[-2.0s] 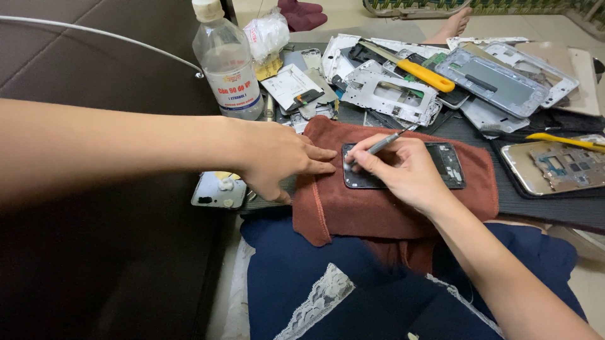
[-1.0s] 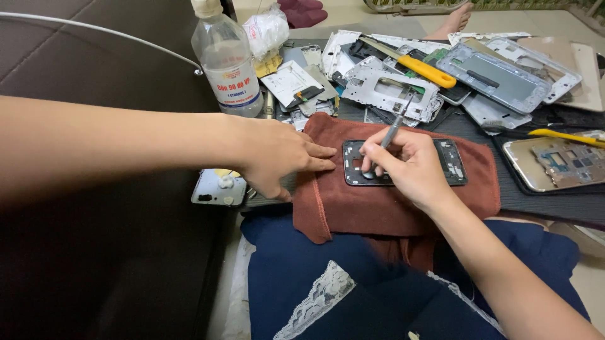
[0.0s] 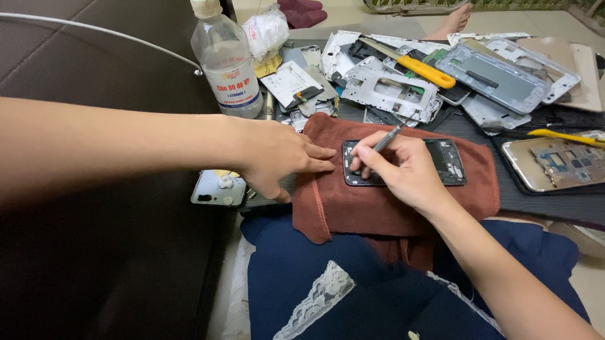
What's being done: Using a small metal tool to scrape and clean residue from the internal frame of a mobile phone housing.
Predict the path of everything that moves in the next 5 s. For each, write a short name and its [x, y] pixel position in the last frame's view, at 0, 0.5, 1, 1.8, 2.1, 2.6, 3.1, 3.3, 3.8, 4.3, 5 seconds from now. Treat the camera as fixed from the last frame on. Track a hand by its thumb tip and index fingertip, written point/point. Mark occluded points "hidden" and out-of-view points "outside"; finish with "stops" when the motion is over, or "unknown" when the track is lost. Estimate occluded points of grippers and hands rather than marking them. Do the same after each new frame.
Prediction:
gray metal precision screwdriver: [384, 143] [389, 138] [390, 136] [388, 135] [384, 142] [388, 136] [390, 134] [384, 144] [384, 143] [383, 144] [412, 118]
right hand: [357, 148]/[350, 154] [369, 143]/[361, 149] [371, 143]/[362, 150] [370, 144]/[361, 150] [359, 148]/[354, 155] [367, 145]/[362, 154] [369, 143]/[364, 152] [356, 150]/[351, 158] [359, 150]/[355, 158] [356, 151]/[351, 164] [384, 121]/[377, 136]

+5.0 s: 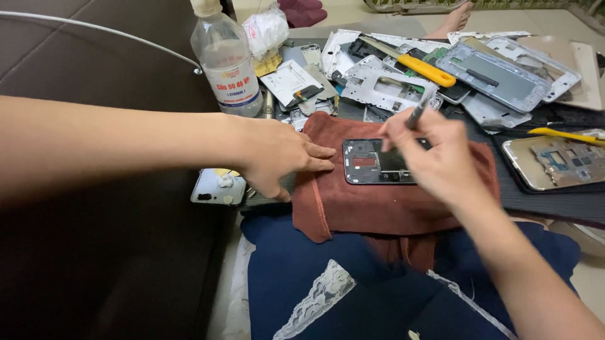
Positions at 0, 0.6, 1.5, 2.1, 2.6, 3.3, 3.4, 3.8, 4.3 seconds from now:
gray metal precision screwdriver: [414, 117] [406, 153] [403, 138] [397, 130] [372, 141] [371, 144] [379, 146] [404, 128] [441, 120]
black phone internal frame: [404, 161] [404, 161] [405, 164] [391, 150] [367, 160] [365, 162] [364, 160] [362, 156] [364, 152]
left hand: [282, 192]/[331, 162] [281, 198]/[329, 166] [285, 193]/[331, 162] [308, 172]/[342, 121] [305, 171]/[348, 144] [305, 180]/[305, 165] [303, 175]/[305, 162] [301, 175]/[306, 163] [299, 173]/[302, 162]
right hand: [386, 120]/[379, 135] [379, 203]/[376, 147] [398, 139]/[397, 140] [392, 116]/[377, 117] [367, 124]/[351, 129] [362, 131]/[346, 134] [352, 127]/[346, 133] [382, 99]/[363, 106] [411, 113]/[415, 127]

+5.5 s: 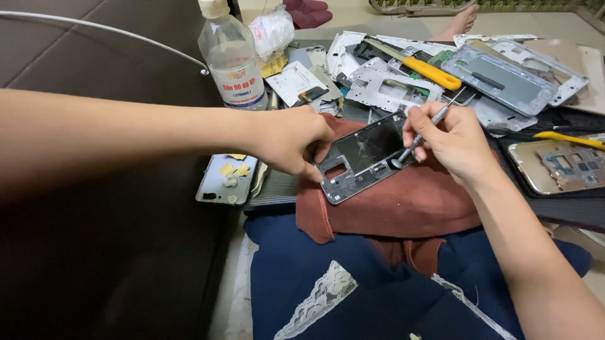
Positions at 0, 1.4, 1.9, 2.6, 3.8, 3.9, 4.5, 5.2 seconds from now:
gray metal precision screwdriver: [427, 128] [428, 130] [423, 129] [421, 125] [393, 138] [390, 141] [382, 144] [376, 146]
black phone internal frame: [369, 157] [369, 161] [362, 152] [363, 157] [358, 156] stops
left hand: [316, 182]/[311, 164] [316, 181]/[309, 170] [304, 168]/[299, 160] [312, 170]/[306, 167] [301, 169]/[300, 163] stops
right hand: [413, 106]/[407, 129] [410, 107]/[407, 132] [404, 123]/[406, 131] [414, 123]/[415, 109] [380, 138]/[379, 134] [376, 143]/[376, 136] [372, 149]/[369, 141] [362, 149]/[361, 145]

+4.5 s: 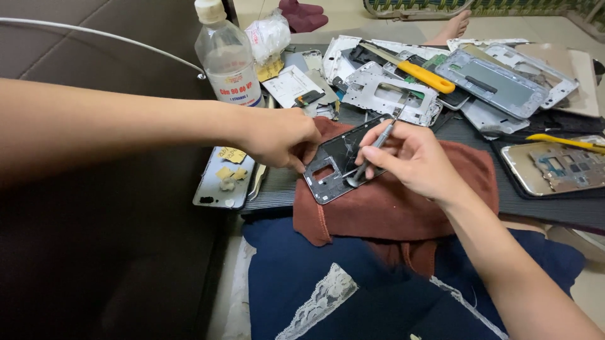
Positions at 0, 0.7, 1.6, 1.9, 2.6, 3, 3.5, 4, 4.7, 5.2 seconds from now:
gray metal precision screwdriver: [377, 145] [372, 147] [404, 138] [410, 133] [386, 141] [426, 119] [367, 147] [361, 153] [364, 154] [367, 152]
black phone internal frame: [353, 158] [354, 158] [349, 159] [356, 160] [364, 151] [358, 127] [360, 134] [357, 134] [363, 134] [363, 136]
left hand: [300, 172]/[299, 166] [302, 172]/[299, 168] [294, 174]/[292, 168] [308, 187]/[298, 172] [332, 164]/[326, 155] [326, 135]/[322, 139] [335, 167]/[319, 149] [336, 169]/[320, 148] [334, 161]/[318, 140] [330, 162]/[317, 145]
right hand: [368, 150]/[364, 143] [358, 151]/[357, 147] [394, 135]/[393, 136] [399, 128]/[397, 129] [381, 133]/[372, 137] [415, 106]/[397, 113] [346, 149]/[337, 162] [338, 160]/[330, 173] [340, 163]/[337, 172] [349, 154]/[344, 167]

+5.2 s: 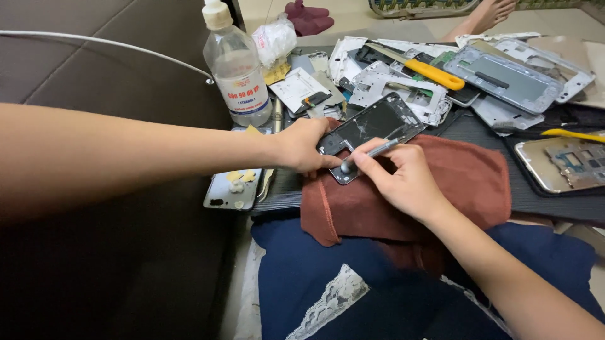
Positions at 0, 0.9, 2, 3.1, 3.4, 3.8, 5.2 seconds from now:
gray metal precision screwdriver: [375, 152] [375, 154] [370, 161] [379, 155] [398, 130] [421, 139] [396, 178]
left hand: [337, 163]/[324, 146] [336, 163]/[324, 146] [337, 164]/[322, 147] [331, 160]/[324, 150] [338, 192]/[326, 150] [339, 166]/[327, 150] [330, 155]/[325, 148]
right hand: [357, 154]/[352, 168] [354, 157]/[349, 170] [348, 166]/[344, 173] [353, 155]/[347, 159] [389, 131]/[411, 82] [412, 137]/[403, 139] [364, 151]/[373, 196]

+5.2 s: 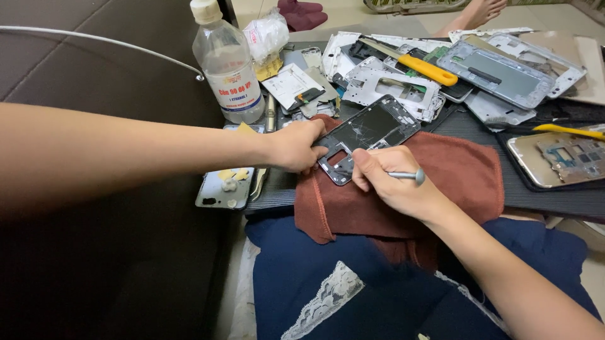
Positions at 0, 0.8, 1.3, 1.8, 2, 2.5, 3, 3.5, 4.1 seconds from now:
right hand: [357, 146]/[367, 192] [353, 149]/[356, 188] [357, 147]/[353, 183] [360, 148]/[359, 188] stops

